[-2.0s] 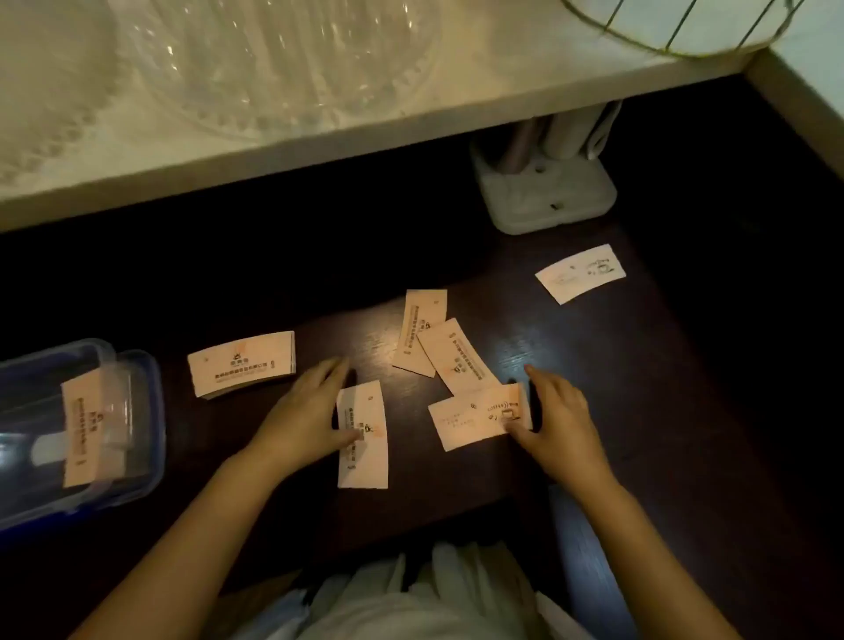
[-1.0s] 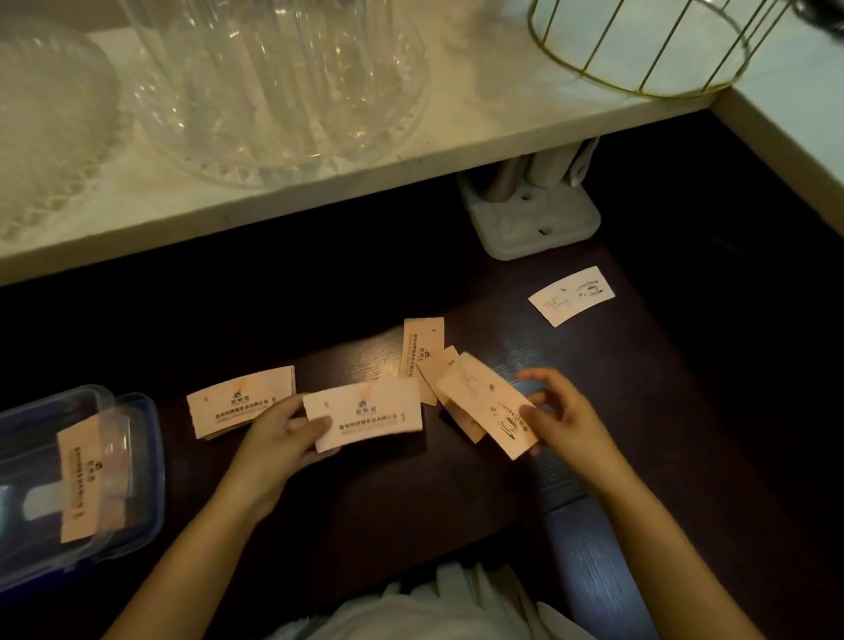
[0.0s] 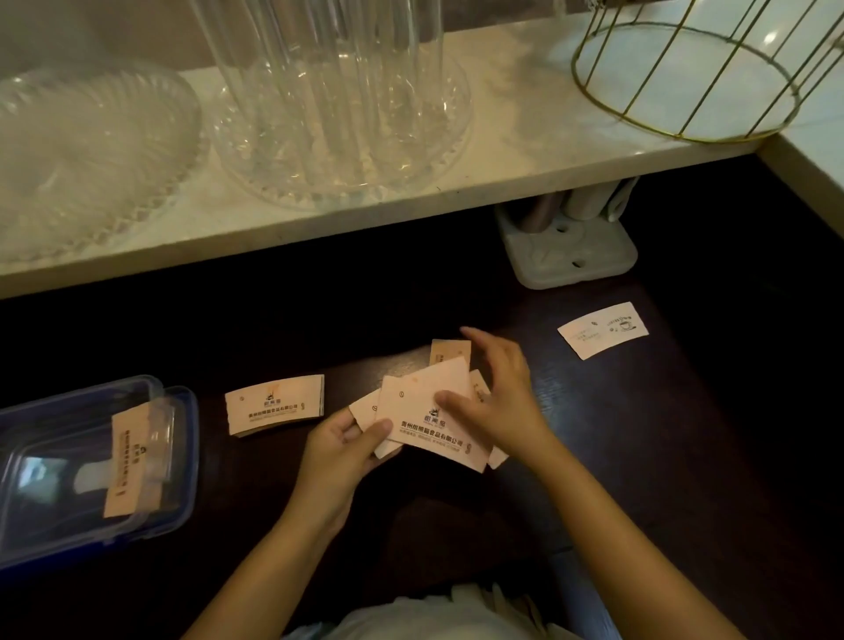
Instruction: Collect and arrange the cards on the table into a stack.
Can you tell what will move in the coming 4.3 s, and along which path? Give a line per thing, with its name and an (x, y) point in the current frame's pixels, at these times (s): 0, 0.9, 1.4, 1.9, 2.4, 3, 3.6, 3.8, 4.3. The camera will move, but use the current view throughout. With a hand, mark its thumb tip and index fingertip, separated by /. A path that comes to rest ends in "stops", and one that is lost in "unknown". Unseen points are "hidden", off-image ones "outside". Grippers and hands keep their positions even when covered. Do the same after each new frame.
printed paper card: (377, 417) (354, 414) (376, 409) (364, 406) (320, 423) (360, 416) (406, 396) (409, 388) (415, 378)
printed paper card: (437, 422) (351, 422) (374, 419) hidden hidden hidden hidden hidden hidden
printed paper card: (488, 425) (488, 428) (471, 413) (382, 432) (339, 444) (352, 436) hidden hidden hidden
printed paper card: (450, 354) (450, 354) (450, 354) (450, 354) (439, 379) (444, 433) (430, 424) (441, 408) (448, 398)
printed paper card: (603, 330) (603, 330) (603, 330) (603, 330) (603, 330) (603, 330) (603, 330) (604, 327) (589, 346)
left hand: (389, 421)/(392, 403) (318, 443)/(325, 422) (342, 442)/(350, 421) (352, 452)/(348, 423) (309, 469)/(308, 441) (340, 450)/(343, 422) (381, 438)/(380, 418) (385, 430)/(384, 409) (390, 417)/(389, 396)
right hand: (439, 395)/(455, 336) (509, 439)/(518, 433) (467, 437)/(509, 376) (425, 421)/(463, 390) (420, 407)/(469, 362) (461, 427)/(453, 395) (544, 355)/(587, 310) (556, 347)/(591, 311) (571, 357)/(554, 325)

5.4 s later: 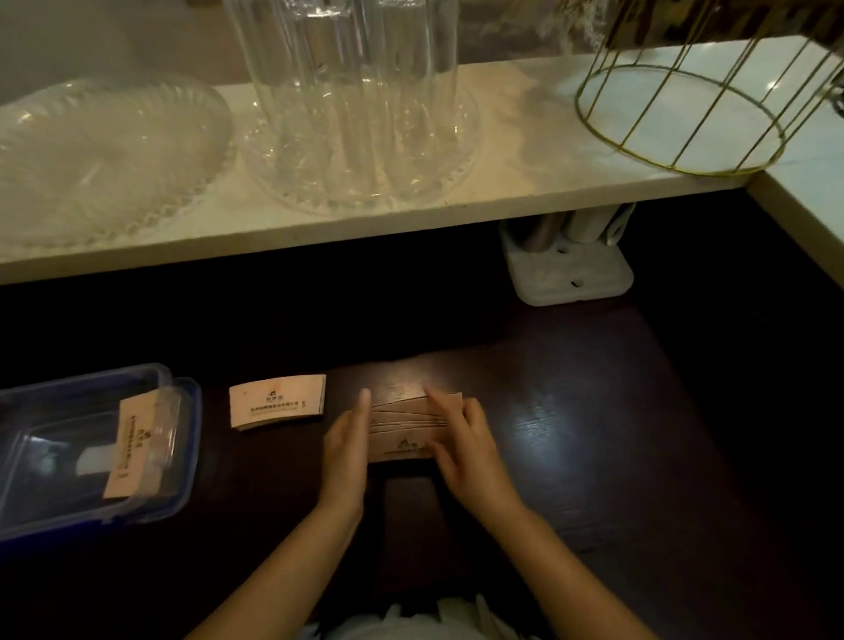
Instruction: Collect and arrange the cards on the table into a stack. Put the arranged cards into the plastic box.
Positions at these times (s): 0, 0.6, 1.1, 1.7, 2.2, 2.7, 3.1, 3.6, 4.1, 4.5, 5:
printed paper card: (410, 437) (405, 461) (358, 436) hidden hidden hidden hidden hidden hidden hidden hidden
stack of printed cards: (277, 400) (277, 400) (277, 400) (278, 395) (292, 403) (339, 426) (336, 427) (343, 425) (302, 388) (290, 407) (134, 422)
left hand: (365, 395)/(384, 407) (359, 442)/(370, 421) (323, 452)/(310, 426) (241, 403)/(239, 392) (260, 419)/(259, 408) (291, 414)/(305, 402) (281, 419)/(298, 393) (305, 418)/(317, 405) (293, 400)/(286, 386) (274, 407)/(277, 396) (121, 427)/(116, 411)
right hand: (435, 443)/(428, 384) (432, 467)/(434, 422) (387, 436)/(400, 404) (302, 391)/(315, 376) (312, 402)/(327, 390) (372, 444)/(368, 388) (370, 441)/(377, 388) (370, 442)/(376, 391) (324, 404)/(328, 386) (305, 398)/(300, 392) (154, 414)/(162, 401)

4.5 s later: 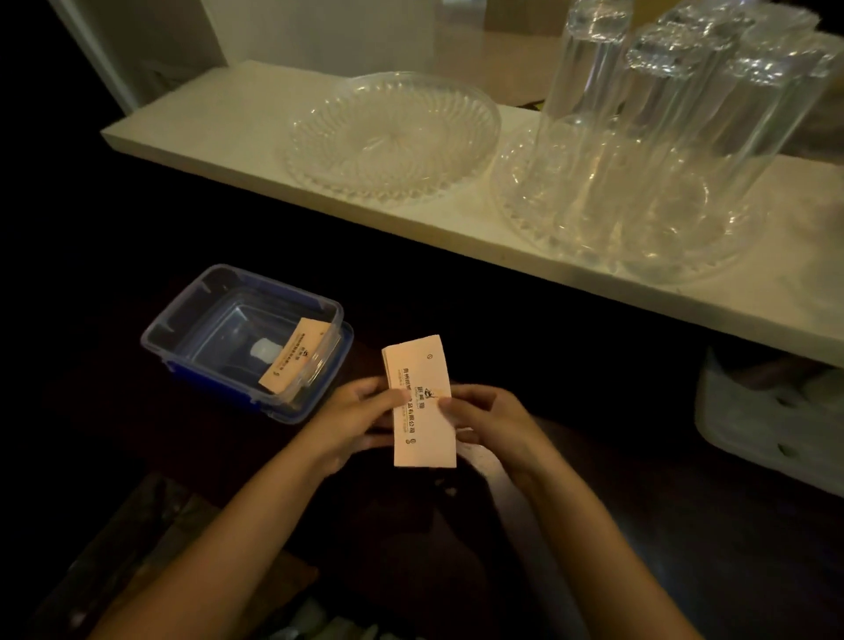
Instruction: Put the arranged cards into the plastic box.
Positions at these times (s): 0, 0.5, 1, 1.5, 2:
stack of printed cards: (421, 401) (304, 340) (250, 336) (273, 349) (275, 352)
left hand: (409, 393)/(415, 384) (299, 341)/(303, 327) (253, 337)/(253, 329) (269, 342)/(284, 343) (265, 346)/(281, 353)
right hand: (437, 401)/(433, 392) (326, 345)/(334, 338) (283, 367)/(298, 336) stops

